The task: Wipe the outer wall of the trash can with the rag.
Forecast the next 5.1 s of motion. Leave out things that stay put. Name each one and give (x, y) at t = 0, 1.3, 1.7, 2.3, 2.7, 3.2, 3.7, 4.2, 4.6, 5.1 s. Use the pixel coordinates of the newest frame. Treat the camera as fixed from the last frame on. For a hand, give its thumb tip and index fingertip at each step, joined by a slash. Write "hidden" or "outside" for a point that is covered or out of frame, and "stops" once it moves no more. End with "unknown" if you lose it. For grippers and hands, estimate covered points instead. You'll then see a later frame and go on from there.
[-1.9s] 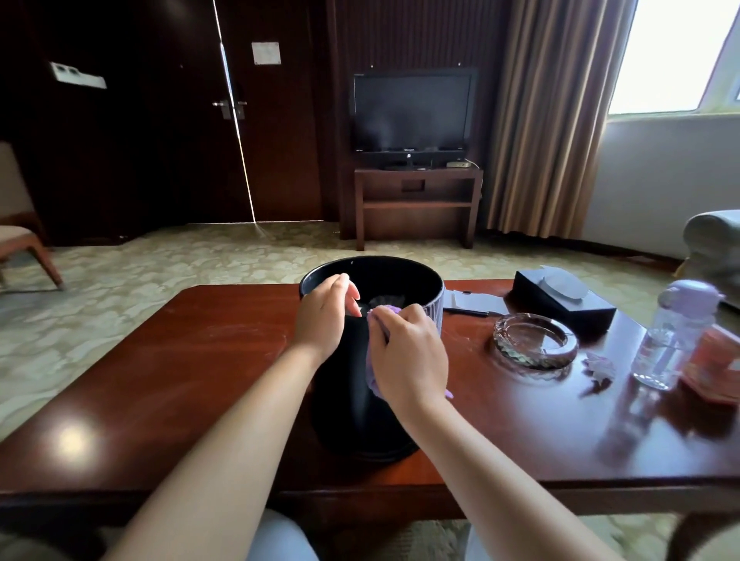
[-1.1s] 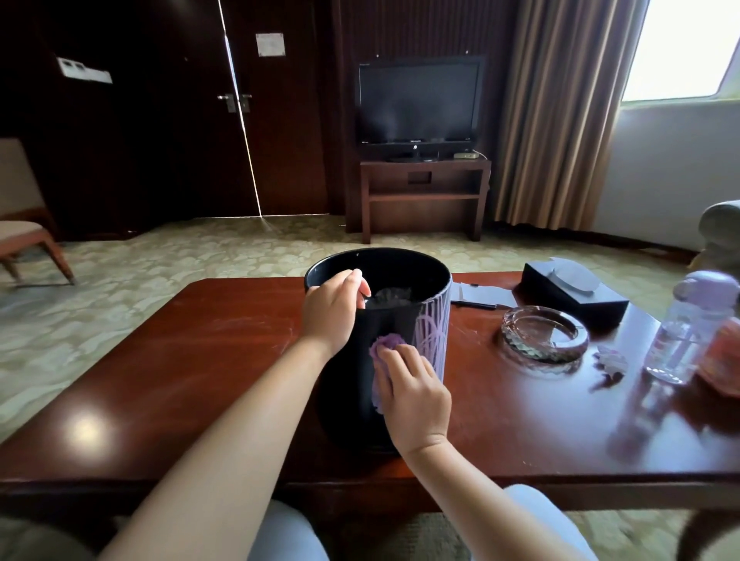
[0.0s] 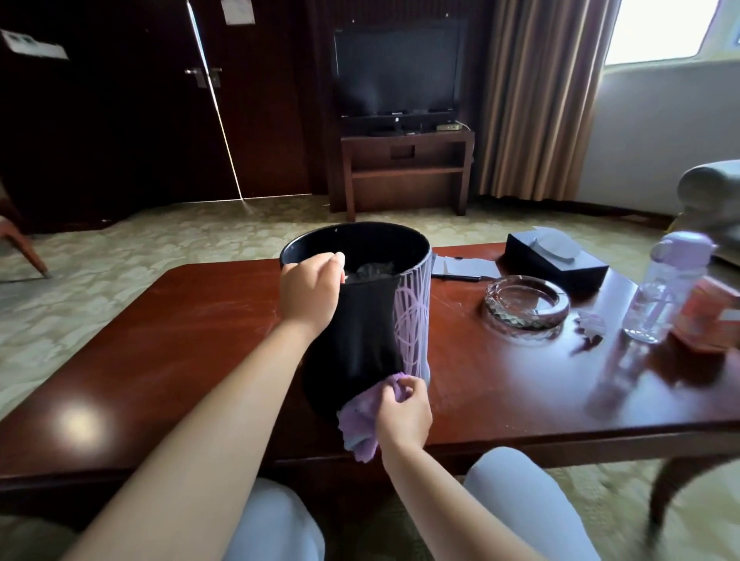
purple rag: (365, 418) (412, 425) (386, 440) (421, 419) (408, 436) (426, 418) (410, 428) (397, 435) (396, 425) (401, 429)
left hand: (337, 255)/(334, 287) (342, 273)/(327, 290) stops
right hand: (393, 383)/(397, 384) (429, 379)/(421, 379) (413, 398)/(410, 407) (435, 380)/(425, 381) (431, 395)/(424, 402) (434, 397)/(428, 387) (427, 383)/(425, 388) (417, 380)/(412, 392) (413, 374)/(409, 382) (411, 376)/(409, 383)

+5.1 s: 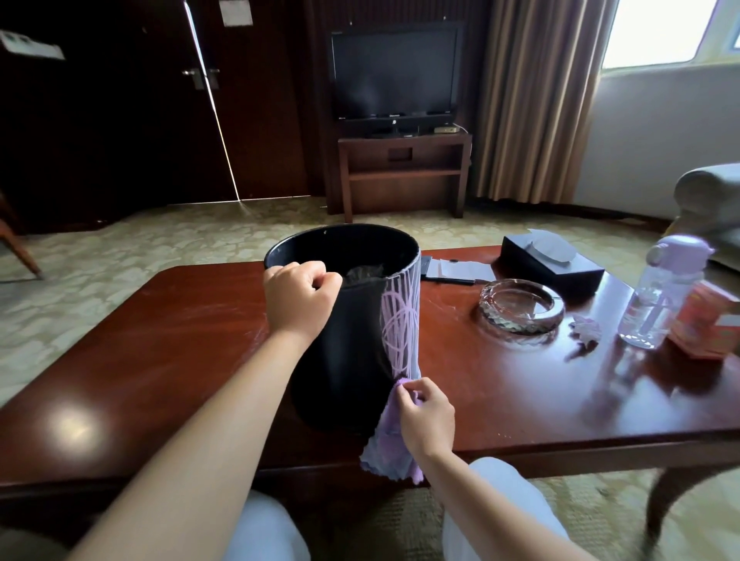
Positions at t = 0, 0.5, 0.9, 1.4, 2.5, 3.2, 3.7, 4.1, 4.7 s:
purple rag: (388, 437) (386, 406) (384, 413) (381, 379) (378, 350) (375, 341) (374, 314) (371, 317) (378, 315)
right hand: (400, 382)/(398, 390) (398, 372)/(396, 378) (394, 366)/(396, 376) (392, 350)/(389, 353) (387, 329)/(383, 327) (383, 308)/(382, 312) (384, 276)/(384, 274) (374, 277)/(372, 283) (390, 292)/(385, 267)

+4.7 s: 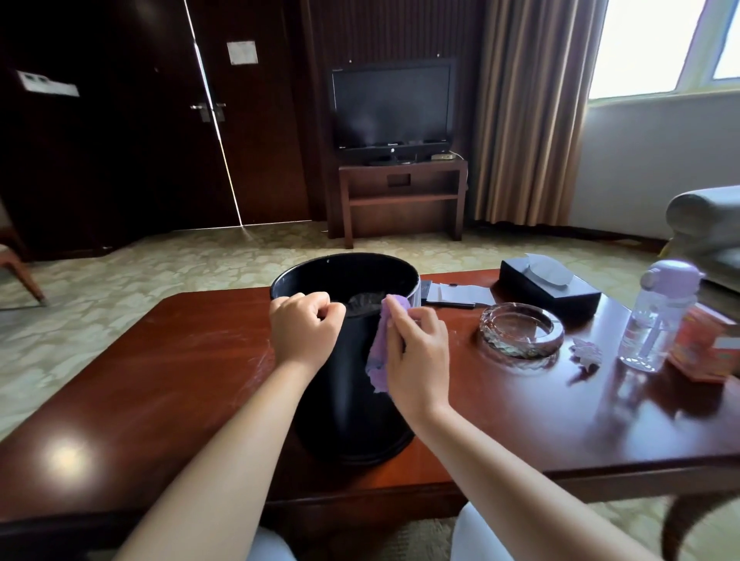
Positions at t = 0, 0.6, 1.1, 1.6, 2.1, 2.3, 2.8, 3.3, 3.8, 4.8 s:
black trash can: (350, 357) (352, 357) (352, 356) (354, 355) (353, 355) (354, 356) (357, 358) (354, 358) (363, 360) (376, 351)
purple rag: (380, 344) (375, 379) (376, 419) (384, 463) (379, 467) (366, 462) (421, 461) (429, 462) (427, 461) (417, 466)
left hand: (333, 304)/(315, 324) (334, 304)/(315, 324) (332, 304)/(316, 324) (332, 304)/(316, 324) (332, 304)/(317, 323) (333, 303)/(318, 324) (329, 308)/(314, 325) (321, 294)/(312, 322) (366, 302)/(363, 329) (341, 295)/(327, 316)
right hand: (392, 321)/(386, 296) (399, 347)/(405, 330) (400, 385)/(396, 385) (409, 437)/(395, 441) (410, 428)/(404, 433) (385, 424)/(397, 417) (446, 430)/(437, 421) (443, 419)/(435, 423) (449, 416)/(442, 424) (450, 423)/(449, 426)

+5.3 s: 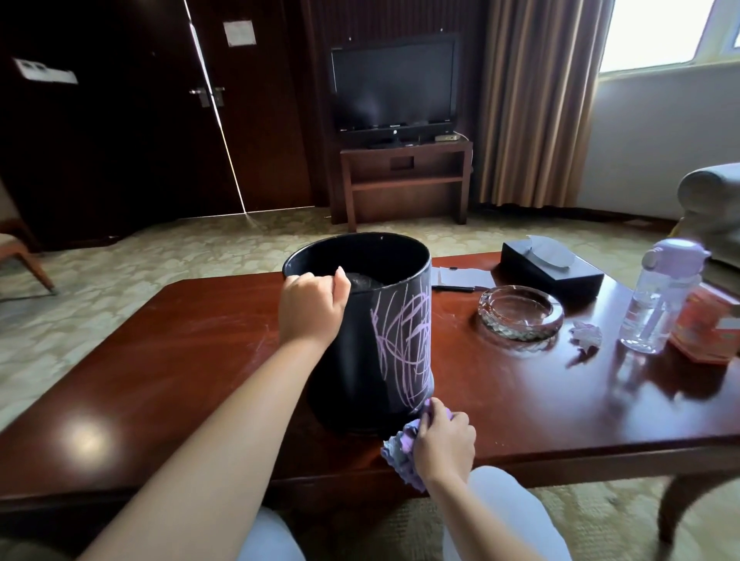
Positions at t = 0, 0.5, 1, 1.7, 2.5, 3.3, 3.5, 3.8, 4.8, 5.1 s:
purple rag: (404, 449) (392, 449) (378, 465) (378, 446) (372, 449) (365, 413) (366, 409) (373, 394) (372, 357) (378, 316)
right hand: (430, 414)/(429, 404) (417, 404)/(411, 404) (402, 423)/(395, 432) (401, 403)/(403, 394) (399, 402)/(396, 402) (373, 396)/(376, 371) (380, 387)/(374, 376) (379, 400)/(384, 363) (381, 368)/(380, 324) (388, 302)/(381, 280)

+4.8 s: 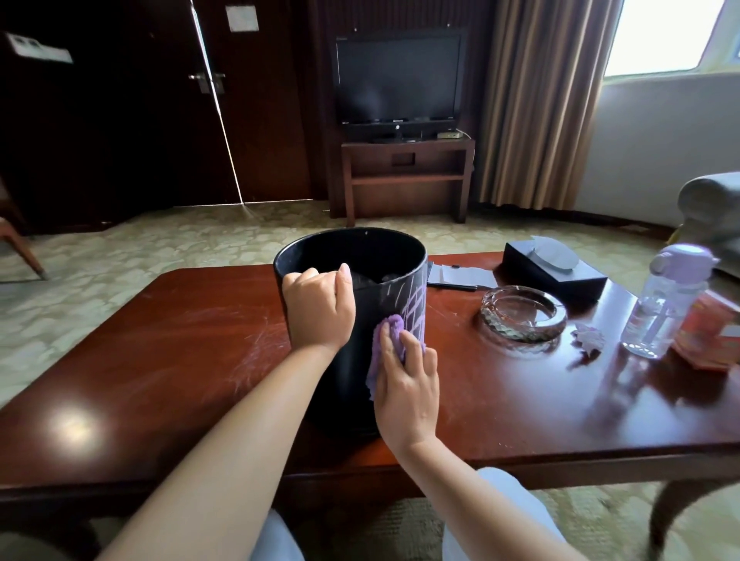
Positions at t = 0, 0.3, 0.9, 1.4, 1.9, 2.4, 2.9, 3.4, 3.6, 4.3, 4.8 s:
purple rag: (379, 354) (388, 312) (384, 317) (368, 357) (386, 306) (386, 308) (376, 390) (378, 436) (382, 401) (381, 447) (389, 449)
right hand: (388, 366)/(389, 320) (398, 298)/(391, 275) (399, 298)/(393, 270) (378, 350)/(370, 318) (391, 300)/(381, 280) (392, 307)/(381, 276) (402, 359)/(416, 328) (407, 403)/(403, 395) (402, 378)/(407, 357) (407, 411)/(408, 415) (410, 409)/(408, 413)

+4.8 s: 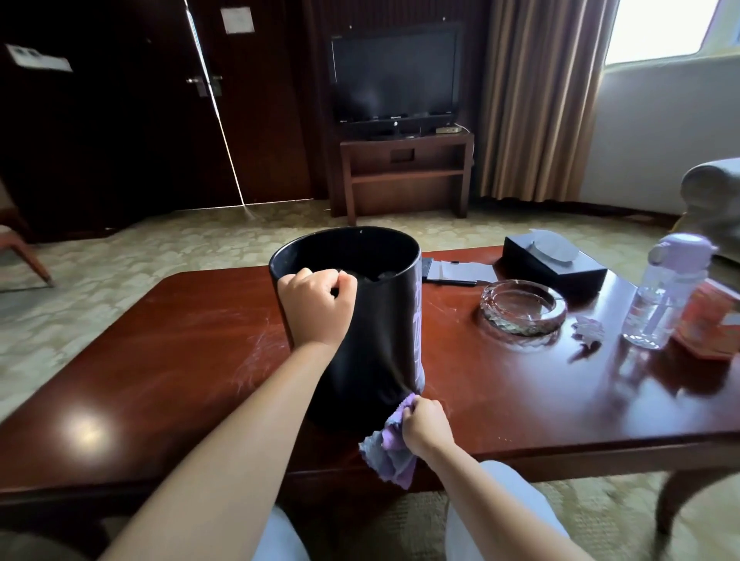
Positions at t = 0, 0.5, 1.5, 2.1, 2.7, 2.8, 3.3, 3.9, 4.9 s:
purple rag: (390, 445) (396, 438) (420, 434) (420, 440) (408, 446) (404, 448) (394, 464) (396, 461) (390, 451)
left hand: (339, 271)/(333, 299) (337, 270)/(333, 299) (353, 269)/(353, 302) (327, 265)/(311, 295) (330, 251)/(311, 296) (346, 252)/(323, 297) (339, 259)/(329, 300) stops
right hand: (410, 405)/(408, 409) (413, 403)/(408, 410) (438, 407)/(427, 398) (433, 403)/(429, 403) (424, 400)/(419, 404) (418, 398)/(409, 404) (402, 405)/(401, 410) (395, 403)/(397, 413) (390, 401)/(392, 402)

